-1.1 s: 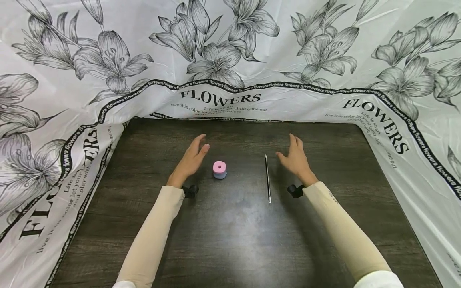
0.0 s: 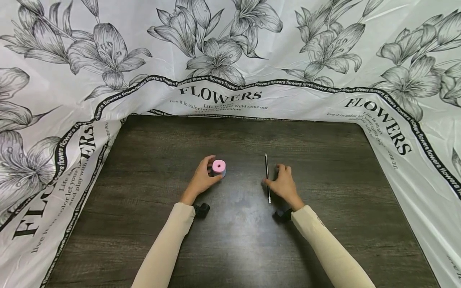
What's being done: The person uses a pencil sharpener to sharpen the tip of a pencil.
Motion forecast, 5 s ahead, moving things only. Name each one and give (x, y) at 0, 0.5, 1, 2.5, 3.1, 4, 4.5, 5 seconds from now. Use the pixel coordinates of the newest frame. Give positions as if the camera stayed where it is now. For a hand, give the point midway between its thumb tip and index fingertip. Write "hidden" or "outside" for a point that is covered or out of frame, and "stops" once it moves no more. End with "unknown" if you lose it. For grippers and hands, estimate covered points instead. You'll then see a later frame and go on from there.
pink and lavender pencil sharpener: (219, 168) (219, 168) (219, 168) (213, 161) (218, 156) (229, 156) (230, 155) (223, 157)
black pencil: (268, 178) (269, 178) (270, 178) (279, 162) (274, 157) (259, 156) stops
left hand: (213, 166) (216, 168) (215, 168) (210, 160) (215, 154) (226, 155) (227, 155) (224, 157)
right hand: (266, 173) (266, 178) (267, 181) (280, 167) (277, 161) (262, 158) (257, 157) (252, 155)

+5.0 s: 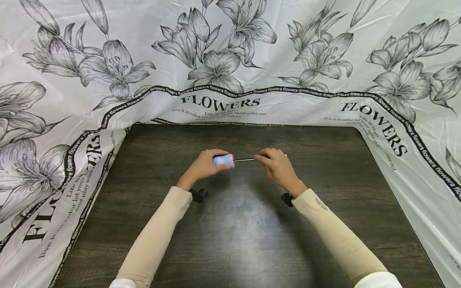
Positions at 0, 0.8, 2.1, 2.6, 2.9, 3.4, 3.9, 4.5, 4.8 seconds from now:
pink and lavender pencil sharpener: (224, 161) (227, 164) (228, 170) (223, 166) (225, 169) (226, 167) (221, 167) stops
black pencil: (256, 158) (259, 164) (258, 172) (256, 166) (257, 164) (256, 170) (255, 164) (255, 168) (254, 174)
left hand: (224, 161) (228, 164) (226, 173) (222, 166) (222, 168) (225, 169) (220, 165) (222, 165) (221, 170)
right hand: (252, 158) (251, 164) (248, 172) (247, 167) (249, 163) (246, 170) (247, 165) (246, 166) (243, 174)

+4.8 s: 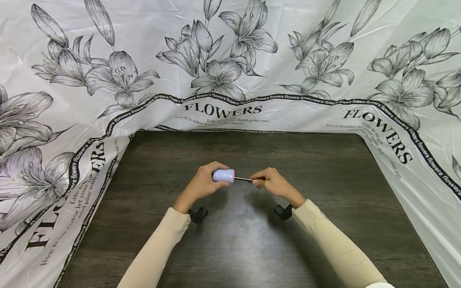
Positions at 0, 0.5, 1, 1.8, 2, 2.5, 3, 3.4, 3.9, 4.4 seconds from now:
black pencil: (256, 181) (256, 172) (258, 169) (257, 176) (257, 171) (255, 172) (254, 175) (256, 171) (257, 170) (256, 177)
left hand: (223, 177) (221, 169) (221, 167) (223, 173) (223, 170) (219, 171) (220, 174) (223, 171) (220, 169) (223, 173)
right hand: (246, 181) (249, 173) (252, 168) (249, 176) (250, 172) (250, 171) (247, 174) (248, 174) (251, 167) (248, 178)

